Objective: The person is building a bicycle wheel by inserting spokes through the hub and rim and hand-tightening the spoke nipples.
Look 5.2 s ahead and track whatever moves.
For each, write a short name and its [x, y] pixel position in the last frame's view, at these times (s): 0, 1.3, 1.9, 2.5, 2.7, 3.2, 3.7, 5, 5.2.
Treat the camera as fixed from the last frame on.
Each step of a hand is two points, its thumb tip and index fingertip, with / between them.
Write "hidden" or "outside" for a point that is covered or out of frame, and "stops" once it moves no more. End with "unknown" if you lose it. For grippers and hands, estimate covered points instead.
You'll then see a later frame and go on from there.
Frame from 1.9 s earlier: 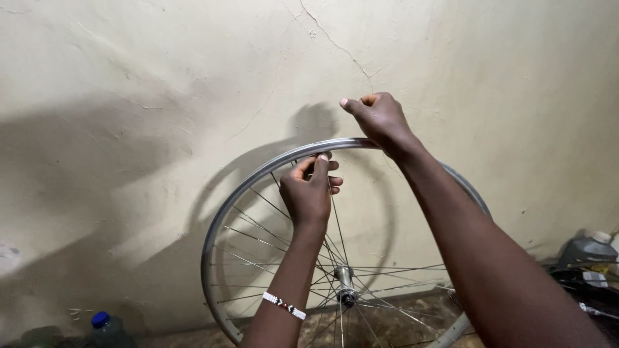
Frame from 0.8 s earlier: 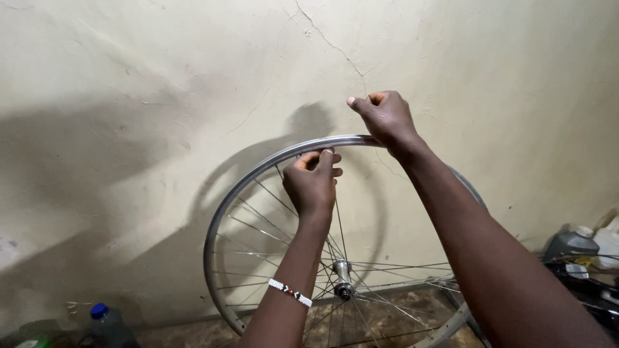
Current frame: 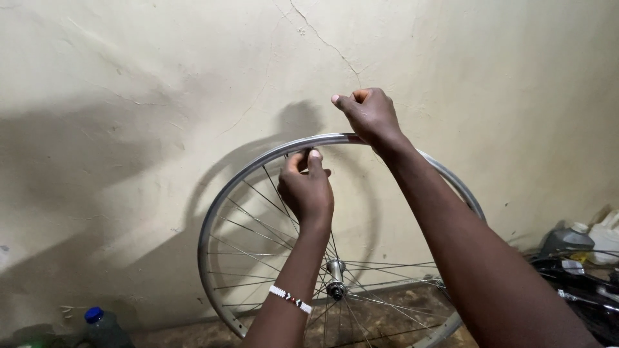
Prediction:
silver spoked bicycle wheel: [335, 272] [336, 273] [340, 272] [340, 273] [341, 273] [341, 274] [339, 268] [322, 256] [322, 256]
left hand: [314, 156]/[314, 156] [312, 155]/[324, 154] [330, 161]/[316, 137] [328, 160]/[304, 134] [330, 157]/[304, 132] [331, 151]/[310, 140] [309, 159]/[312, 137] [283, 240]/[292, 250] [282, 306]/[297, 319]
right hand: [336, 103]/[349, 120] [346, 103]/[358, 119] [334, 115]/[345, 133] [320, 136]/[316, 137] [318, 140]/[310, 138] [331, 143]/[319, 140] [363, 89]/[367, 98] [365, 265]/[354, 269] [340, 304]/[333, 311]

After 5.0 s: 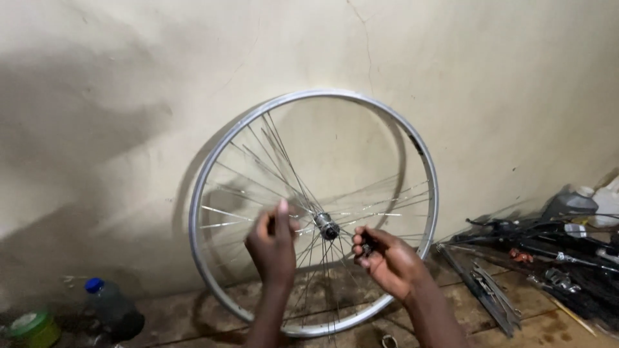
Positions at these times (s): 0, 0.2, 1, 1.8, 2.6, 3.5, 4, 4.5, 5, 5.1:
left hand: [283, 204]/[293, 215] [283, 271]/[299, 282] [315, 344]/[323, 335] outside/[330, 338] outside/[335, 343] outside/[320, 336] [322, 347]/[328, 340] stops
right hand: [369, 228]/[357, 233] [343, 268]/[336, 274] [351, 336]/[337, 335] [352, 339]/[335, 338] outside [397, 302]/[396, 304] [395, 303]/[395, 304] [393, 304]/[397, 306] [401, 304]/[399, 304] [398, 304]/[397, 302]

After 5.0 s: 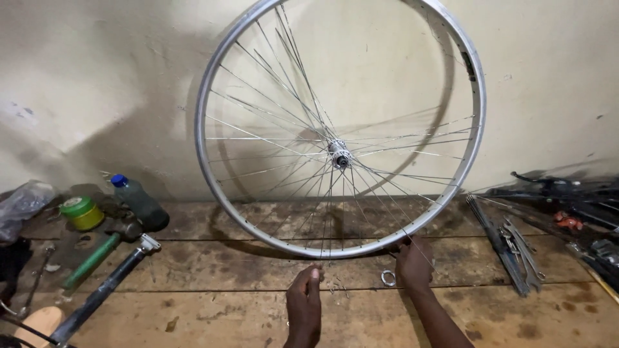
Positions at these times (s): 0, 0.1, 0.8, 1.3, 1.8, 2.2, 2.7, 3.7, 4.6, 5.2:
silver spoked bicycle wheel: [339, 152] [339, 152] [339, 152] [339, 152] [339, 152] [325, 151] [341, 161] [316, 167] [306, 171] [305, 171]
left hand: [314, 271]/[322, 265] [315, 271]/[322, 266] [315, 272]/[321, 266] [316, 272]/[320, 268] [254, 213]/[270, 221] [206, 61]/[205, 66] [231, 20]/[231, 47] outside outside outside
right hand: [407, 246]/[405, 246] [405, 246]/[403, 244] [410, 249]/[405, 246] [338, 284]/[333, 280] [320, 257]/[319, 252] [311, 130]/[304, 141] [307, 12]/outside outside outside outside

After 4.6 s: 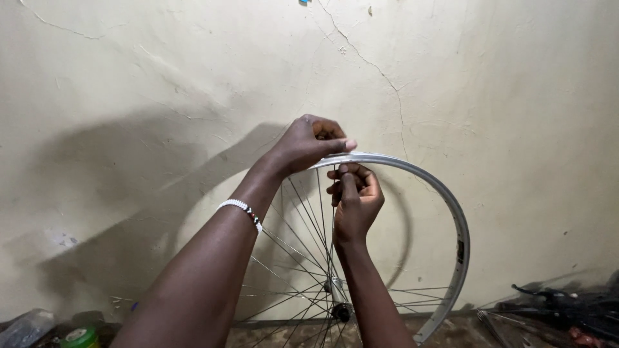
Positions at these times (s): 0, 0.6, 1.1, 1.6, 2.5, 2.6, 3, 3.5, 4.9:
left hand: [353, 146]/[352, 144] [352, 127]/[352, 146] [350, 118]/[350, 147] [352, 125]/[348, 150] [343, 143]/[337, 157] [342, 143]/[335, 157] [341, 143]/[333, 157] [321, 159]/[319, 164] [320, 171]/[323, 168]
right hand: [343, 170]/[343, 168] [348, 169]/[335, 167] [344, 169]/[335, 167] [344, 168]/[340, 166] [340, 171]/[329, 168] [342, 173]/[333, 169] [355, 126]/[352, 128] [328, 148]/[334, 164] [347, 142]/[348, 160]

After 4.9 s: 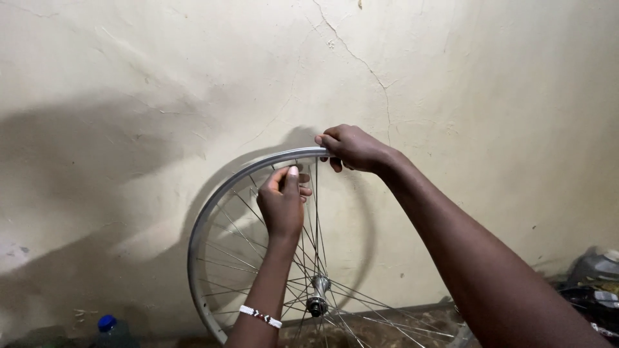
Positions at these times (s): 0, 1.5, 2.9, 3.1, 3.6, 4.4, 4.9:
silver spoked bicycle wheel: [318, 291] [322, 294] [325, 295] [326, 293] [319, 282] [315, 275] [315, 275]
left hand: [293, 172]/[297, 169] [308, 168]/[306, 166] [329, 166]/[320, 152] [312, 170]/[324, 151] [316, 182]/[314, 146] [334, 328]/[339, 338] outside
right hand: [321, 141]/[323, 160] [331, 140]/[332, 161] [339, 143]/[332, 144] [363, 119]/[357, 117] [370, 243]/[363, 242] outside outside

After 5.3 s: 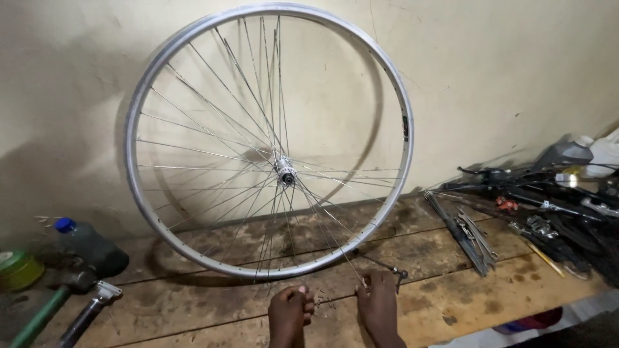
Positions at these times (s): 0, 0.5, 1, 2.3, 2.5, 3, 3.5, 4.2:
silver spoked bicycle wheel: [283, 168] [283, 168] [283, 168] [287, 185] [286, 184] [288, 188] stops
round metal spoke wrench: [366, 283] [366, 286] hidden [242, 24] [235, 22] [235, 20] [231, 24] [247, 26]
left hand: [302, 286]/[309, 291] [350, 284]/[351, 282] [313, 292]/[315, 287] outside/[202, 4] outside/[212, 1] outside/[256, 9] outside/[248, 7] outside/[260, 6]
right hand: [357, 288]/[362, 280] [359, 287]/[363, 274] [318, 299]/[316, 301] [249, 17]/[256, 26] [246, 18]/[245, 21] [246, 28]/[239, 18] [237, 31]/[238, 27] [254, 37]/[254, 29]

